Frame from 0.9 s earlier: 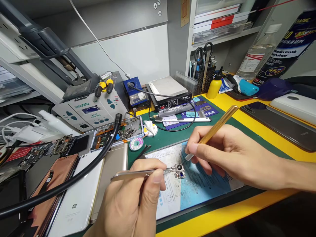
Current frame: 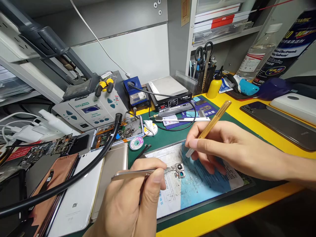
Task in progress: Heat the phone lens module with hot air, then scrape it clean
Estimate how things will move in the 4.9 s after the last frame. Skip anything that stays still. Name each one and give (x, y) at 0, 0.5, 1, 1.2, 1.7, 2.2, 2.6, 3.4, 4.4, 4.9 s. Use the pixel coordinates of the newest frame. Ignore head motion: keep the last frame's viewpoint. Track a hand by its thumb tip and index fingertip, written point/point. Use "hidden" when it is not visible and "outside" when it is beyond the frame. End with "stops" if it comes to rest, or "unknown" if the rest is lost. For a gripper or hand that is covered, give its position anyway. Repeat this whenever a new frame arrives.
silver tweezers: (142, 173) (143, 173) (143, 173) (143, 173) (143, 173) (146, 185) (148, 191) (148, 186) (151, 181) (151, 187)
gold-handled precision knife: (207, 130) (204, 132) (204, 131) (204, 131) (205, 131) (203, 131) (200, 132) (216, 115) (199, 117) (204, 117)
phone camera lens module: (180, 170) (179, 171) (179, 172) (179, 171) (179, 171) (179, 170) (179, 170) (179, 177) (181, 175) (182, 172)
left hand: (153, 169)/(166, 171) (154, 171)/(165, 169) (154, 170)/(165, 170) (155, 171)/(166, 170) (154, 171)/(165, 169) (157, 177)/(161, 171) (161, 181)/(164, 177) (160, 180)/(169, 186) (156, 177)/(168, 183) (156, 177)/(167, 179)
right hand: (183, 151)/(193, 150) (183, 150)/(193, 152) (182, 150)/(192, 152) (183, 150)/(192, 153) (183, 151)/(194, 153) (184, 148)/(194, 152) (184, 150)/(191, 149) (198, 119)/(215, 134) (200, 150)/(194, 133) (203, 146)/(196, 132)

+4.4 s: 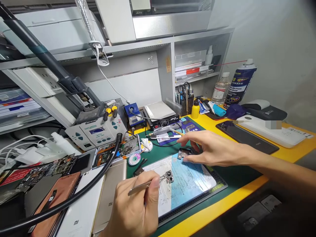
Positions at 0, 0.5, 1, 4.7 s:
silver tweezers: (148, 184) (147, 188) hidden (146, 194)
gold-handled precision knife: (182, 134) (185, 134) (198, 133) hidden
right hand: (184, 159)/(180, 147) (186, 156)/(181, 146) (193, 136)/(185, 142) unknown

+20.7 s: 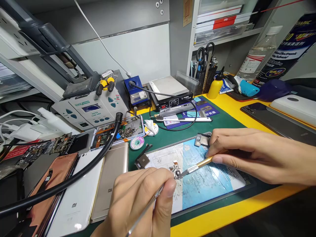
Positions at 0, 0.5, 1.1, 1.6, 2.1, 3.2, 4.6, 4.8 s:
silver tweezers: (155, 197) (155, 197) (154, 197) (155, 197) (155, 197) (150, 174) (150, 181) (150, 181)
gold-handled precision knife: (205, 163) (206, 163) (206, 162) (207, 163) (236, 154) (222, 139) (200, 131) (199, 134)
phone camera lens module: (177, 172) (177, 172) (177, 172) (177, 172) (177, 172) (174, 182) (179, 175) (178, 175)
right hand: (220, 169)/(213, 168) (219, 170)/(214, 170) (216, 167)/(212, 167) (217, 167)/(214, 168) (229, 152)/(232, 147) (195, 160)/(207, 162) (177, 137)/(199, 144) (177, 139)/(198, 144)

